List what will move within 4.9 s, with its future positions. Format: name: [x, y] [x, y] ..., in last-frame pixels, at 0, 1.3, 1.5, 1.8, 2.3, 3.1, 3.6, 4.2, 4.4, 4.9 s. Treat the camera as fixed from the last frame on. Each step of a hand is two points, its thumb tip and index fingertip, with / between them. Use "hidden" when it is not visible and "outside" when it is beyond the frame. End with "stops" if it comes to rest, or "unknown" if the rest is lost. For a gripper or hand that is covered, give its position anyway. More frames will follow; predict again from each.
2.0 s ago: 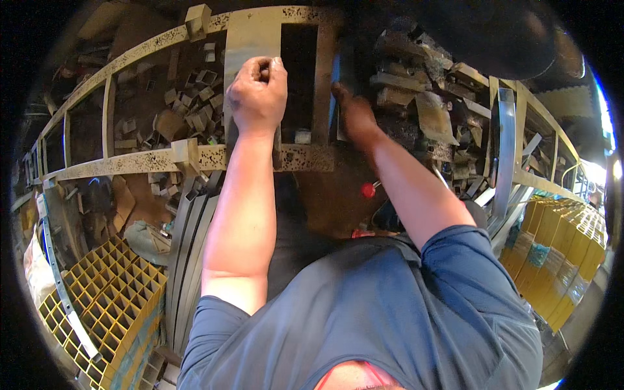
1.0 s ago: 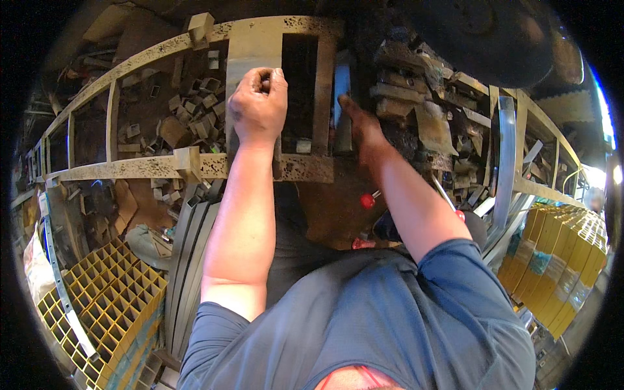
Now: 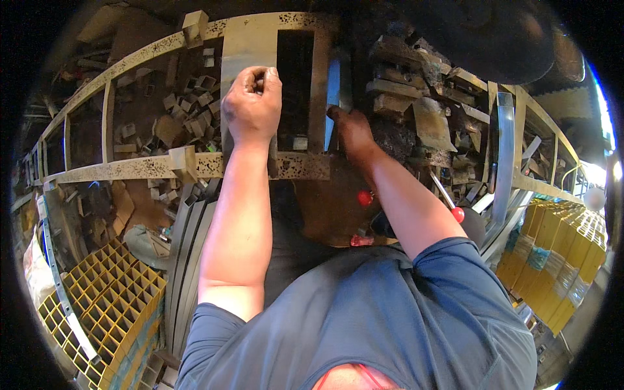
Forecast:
short gray square metal tube: [337, 100] [334, 98] [341, 97] [339, 92] [338, 102] [339, 126] [389, 202] [454, 233] [432, 226] [301, 162]
left hand: [274, 68]/[268, 70] [270, 71]/[264, 73] [276, 68]/[270, 70] [275, 67]/[268, 71] [276, 69]/[269, 71] [274, 67]/[267, 71] [291, 73]/[274, 66] [427, 230]/[430, 206] [436, 265]/[446, 228] [286, 155]/[317, 128]
right hand: [327, 108]/[328, 120] [319, 107]/[323, 112] [328, 101]/[327, 108] [327, 108]/[329, 110] [328, 117]/[328, 123] [328, 138]/[335, 144] [384, 235]/[387, 218] [442, 282]/[428, 244] [422, 272]/[412, 233] [475, 247]/[471, 234]

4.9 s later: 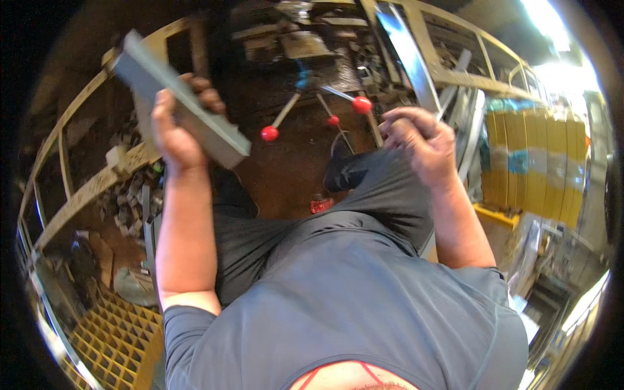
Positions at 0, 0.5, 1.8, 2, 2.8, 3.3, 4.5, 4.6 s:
short gray square metal tube: [182, 102] [153, 123] [179, 133] [185, 142] [477, 145] [311, 126] [153, 121] [153, 121]
yellow air blow gun with long nozzle: hidden hidden hidden [403, 184] [451, 169] [391, 144] [271, 65] [271, 66]
left hand: [163, 94]/[191, 76] [136, 113]/[152, 100] [166, 116]/[181, 107] [171, 128]/[182, 114] [460, 225]/[473, 167] [324, 111]/[337, 93] [142, 107]/[154, 93] [142, 108]/[154, 93]
right hand: [397, 123]/[387, 115] [444, 173]/[442, 172] [375, 197]/[378, 195] [407, 187]/[409, 181] [459, 181]/[449, 166] [400, 167]/[398, 133] [296, 79]/[303, 68] [295, 79]/[301, 69]

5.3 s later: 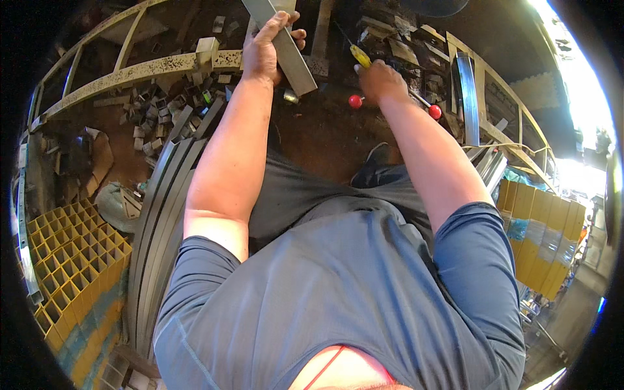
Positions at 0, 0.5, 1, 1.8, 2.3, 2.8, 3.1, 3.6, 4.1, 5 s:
short gray square metal tube: [281, 41] [286, 43] outside [115, 167] [117, 180] [121, 227] [136, 278] [157, 297] [162, 298] [163, 251]
yellow air blow gun with long nozzle: [360, 57] [363, 64] [356, 86] [355, 59] [348, 56] [364, 45] [365, 54] [370, 35] [374, 69] [444, 196]
left hand: [283, 17]/[286, 14] [275, 11]/[285, 12] outside [124, 148]/[129, 153] [128, 162]/[132, 167] [131, 213]/[132, 212] [146, 263]/[145, 261] [166, 286]/[164, 283] [171, 287]/[168, 284] [186, 245]/[175, 246]
right hand: [359, 67]/[376, 71] [359, 79]/[378, 81] [358, 76]/[361, 97] [356, 37]/[363, 66] [346, 34]/[354, 62] [356, 27]/[368, 55] [353, 35]/[372, 61] [357, 25]/[374, 44] [365, 55]/[380, 76] [454, 198]/[457, 181]

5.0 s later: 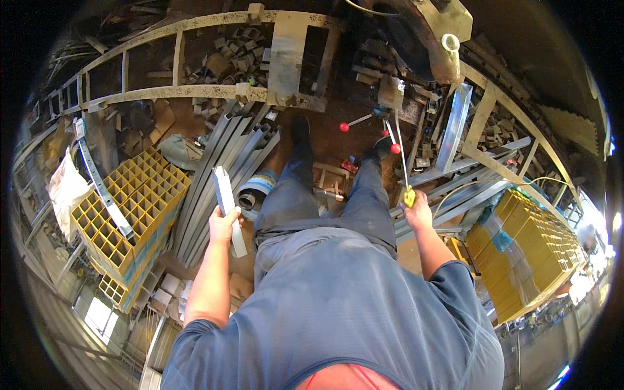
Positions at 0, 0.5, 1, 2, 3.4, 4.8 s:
short gray square metal tube: [229, 211] [232, 204] [246, 190] [241, 209] [225, 185] [209, 89]
yellow air blow gun with long nozzle: [409, 196] [396, 212] [385, 189] stops
left hand: [240, 209]/[234, 207] [243, 205]/[236, 201] [257, 196]/[247, 189] [255, 209]/[236, 201] [235, 185]/[230, 179] [227, 92]/[212, 86]
right hand: [403, 205]/[414, 193] [416, 238]/[419, 230] [409, 217]/[407, 217] [428, 186]/[428, 187] [420, 153]/[420, 153] [386, 158]/[388, 157]

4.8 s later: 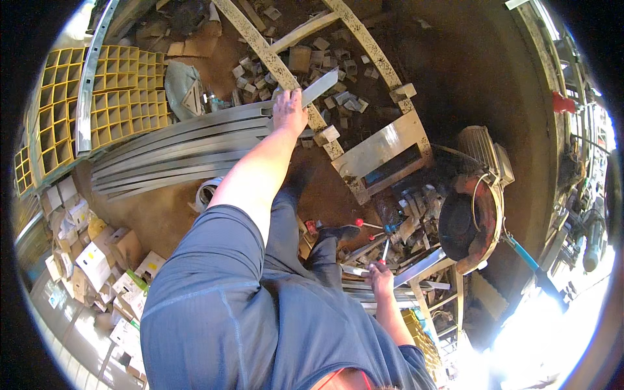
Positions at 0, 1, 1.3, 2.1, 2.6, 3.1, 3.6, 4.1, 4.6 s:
long thin shiny metal tube: hidden outside outside outside outside [494, 11] [443, 44] [332, 241] [350, 236]
left hand: [304, 109]/[298, 89] [436, 21]/[427, 18] [441, 25]/[461, 56] [495, 13]/outside [487, 2]/[482, 0] [461, 40]/[456, 36] [369, 107]/[363, 104] [211, 298]/[205, 288] [260, 274]/[250, 264]
right hand: [372, 265]/[370, 263] [367, 257]/[365, 256] [362, 263]/[359, 260] [365, 275]/[361, 276] [359, 270]/[354, 270] [356, 265]/[352, 263] [369, 273]/[367, 270] [380, 286]/[378, 285] [363, 291]/[361, 289]

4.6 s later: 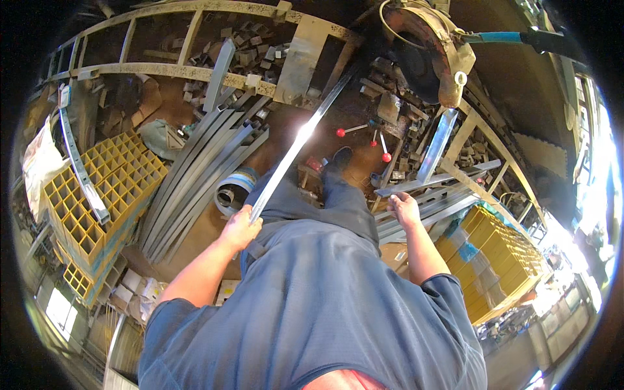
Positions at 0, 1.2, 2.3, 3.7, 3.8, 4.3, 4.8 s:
long thin shiny metal tube: [302, 136] [324, 145] [324, 132] [329, 125] [328, 125] [326, 128] [346, 97]
left hand: [262, 222]/[253, 219] [287, 224]/[289, 230] [287, 221]/[288, 229] [292, 221]/[292, 231] [292, 217]/[291, 227] [293, 214]/[292, 223] [321, 168]/[321, 177]
right hand: [393, 198]/[391, 196] [307, 159]/[306, 166] [298, 154]/[300, 166] [296, 163]/[300, 173] [298, 158]/[300, 170] [296, 166]/[297, 175] [318, 130]/[319, 137]

